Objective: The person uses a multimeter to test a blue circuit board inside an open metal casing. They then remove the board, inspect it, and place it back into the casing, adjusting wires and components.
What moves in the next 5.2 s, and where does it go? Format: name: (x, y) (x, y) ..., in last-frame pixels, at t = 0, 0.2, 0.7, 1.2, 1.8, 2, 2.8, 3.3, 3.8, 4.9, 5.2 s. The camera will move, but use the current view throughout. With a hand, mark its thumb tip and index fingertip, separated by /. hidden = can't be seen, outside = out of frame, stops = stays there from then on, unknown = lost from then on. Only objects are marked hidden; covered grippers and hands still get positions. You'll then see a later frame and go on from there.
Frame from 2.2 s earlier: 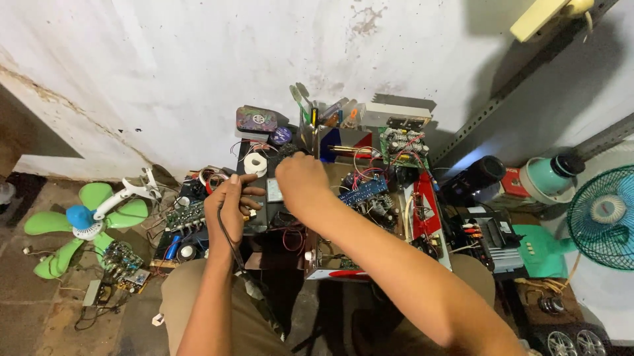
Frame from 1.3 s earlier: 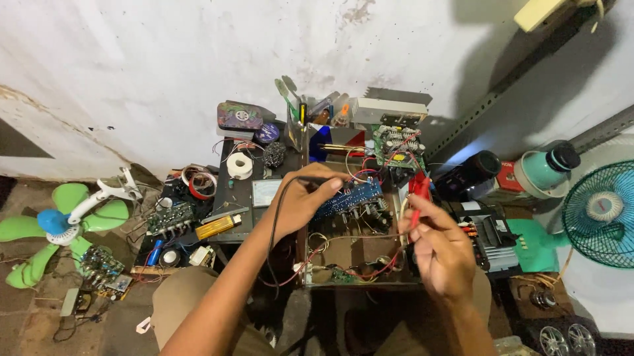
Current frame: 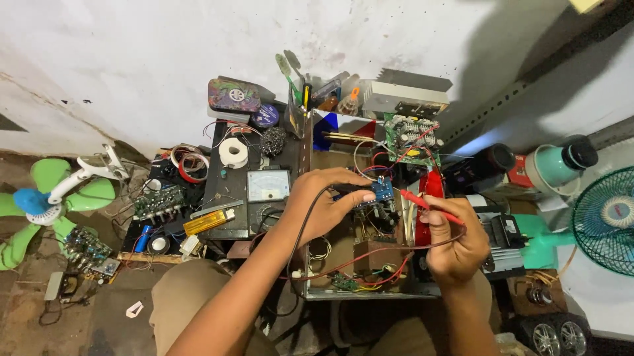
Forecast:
left hand: (370, 192)/(372, 180) (371, 192)/(373, 180) (372, 192)/(373, 180) (371, 193)/(372, 180) (370, 192)/(372, 179) (366, 188)/(368, 175) (374, 205)/(379, 192) (372, 201)/(376, 188) (371, 201)/(376, 187) (372, 206)/(373, 195) (372, 206)/(373, 196)
right hand: (433, 212)/(425, 201) (429, 212)/(421, 201) (425, 208)/(419, 199) (425, 206)/(419, 198) (430, 207)/(423, 199) (445, 206)/(434, 202) (436, 213)/(426, 209) (435, 212)/(427, 207) (431, 211)/(423, 208) stops

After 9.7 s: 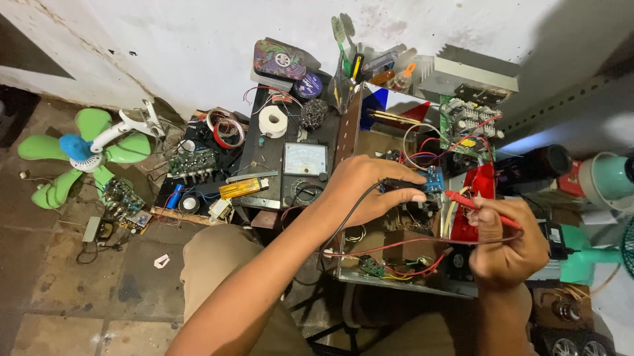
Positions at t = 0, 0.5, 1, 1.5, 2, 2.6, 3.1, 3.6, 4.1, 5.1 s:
long blue circuit board with knobs: (406, 183) (406, 182) (407, 182) (404, 181) (392, 190) stops
red multimeter probe: (481, 210) (486, 210) (485, 210) (494, 209) (492, 198) hidden hidden (333, 164) stops
black multimeter probe: (403, 184) (403, 183) (404, 184) (395, 177) (289, 132) (293, 148) (304, 155) (314, 161) (323, 172) hidden
left hand: (425, 198)/(425, 184) (425, 197)/(425, 184) (426, 198)/(426, 185) (422, 187)/(423, 176) (320, 131)/(320, 127) (291, 154)/(299, 142) (297, 155)/(302, 146) (306, 160)/(306, 144) (322, 145)/(325, 131) (343, 149)/(344, 141)
right hand: (488, 209)/(481, 204) (494, 207)/(487, 202) (491, 208)/(483, 203) (503, 207)/(495, 200) (486, 206)/(491, 196) (310, 164)/(308, 169) (324, 165)/(317, 158) (583, 205)/(585, 195) (545, 234)/(551, 239) (538, 234)/(552, 233)

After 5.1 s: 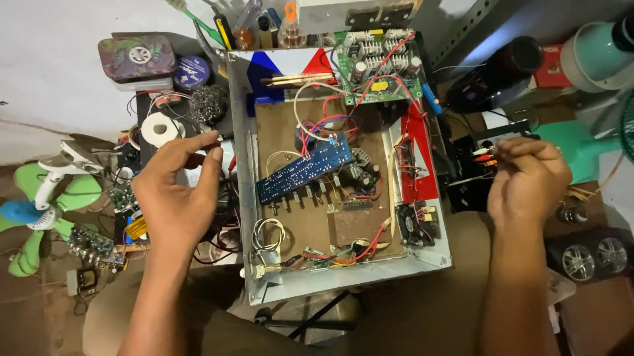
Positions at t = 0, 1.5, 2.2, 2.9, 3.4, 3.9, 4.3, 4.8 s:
left hand: (215, 148)/(215, 136) (228, 147)/(228, 137) (225, 148)/(224, 137) (203, 157)/(204, 140) (193, 161)/(197, 146) (187, 170)/(190, 157) (195, 174)/(197, 161) (282, 194)/(278, 175)
right hand: (503, 158)/(515, 155) (512, 162)/(521, 172) (513, 158)/(518, 165) (498, 156)/(495, 144) (486, 158)/(480, 147) (485, 155)/(485, 140) (479, 154)/(475, 141) (473, 156)/(468, 144)

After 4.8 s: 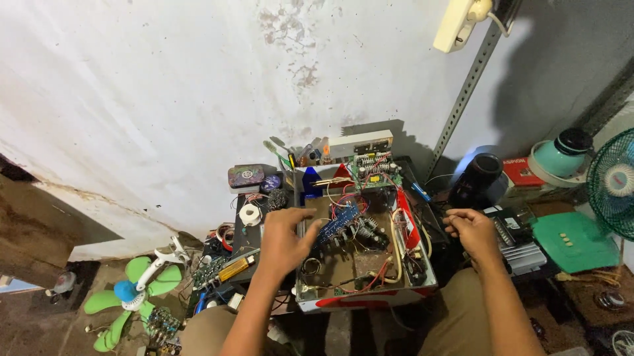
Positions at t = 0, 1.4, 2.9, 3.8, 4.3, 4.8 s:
long blue circuit board with knobs: (337, 224) (337, 215) (306, 203) (288, 220) stops
left hand: (320, 223)/(318, 214) (333, 233)/(327, 215) (299, 188)/(305, 184) (278, 197)/(284, 197) stops
right hand: (452, 219)/(448, 212) (446, 216)/(443, 211) (457, 226)/(454, 221) (367, 209)/(358, 197) (352, 220)/(351, 208) (360, 206)/(358, 212)

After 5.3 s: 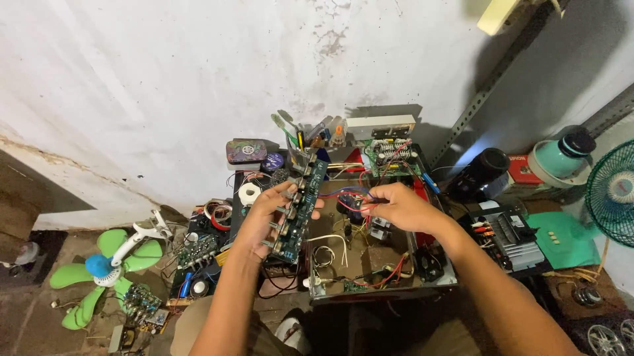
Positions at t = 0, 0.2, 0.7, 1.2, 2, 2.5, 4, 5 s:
long blue circuit board with knobs: (298, 210) (298, 211) (294, 211) (292, 212) (293, 214) (298, 214) (319, 205) (330, 208)
red and blue wire bundle: (352, 198) (353, 200) (349, 201) (350, 203) (349, 202) (349, 199) (351, 185) (351, 185)
white two-core wire: (334, 237) (334, 237) (334, 237) (334, 237) (334, 237) (334, 237) (346, 216) (366, 232)
left hand: (289, 186)/(297, 186) (290, 187)/(298, 188) (286, 189)/(295, 187) (286, 190)/(292, 190) (283, 191)/(291, 193) (285, 195)/(296, 195) (309, 200)/(309, 180) (322, 198)/(318, 185)
right hand: (369, 213)/(362, 213) (367, 217)/(359, 214) (384, 200)/(374, 192) (363, 209)/(375, 196) (348, 203)/(364, 210) (363, 196)/(360, 203) (339, 202)/(332, 203) (344, 210)/(339, 211)

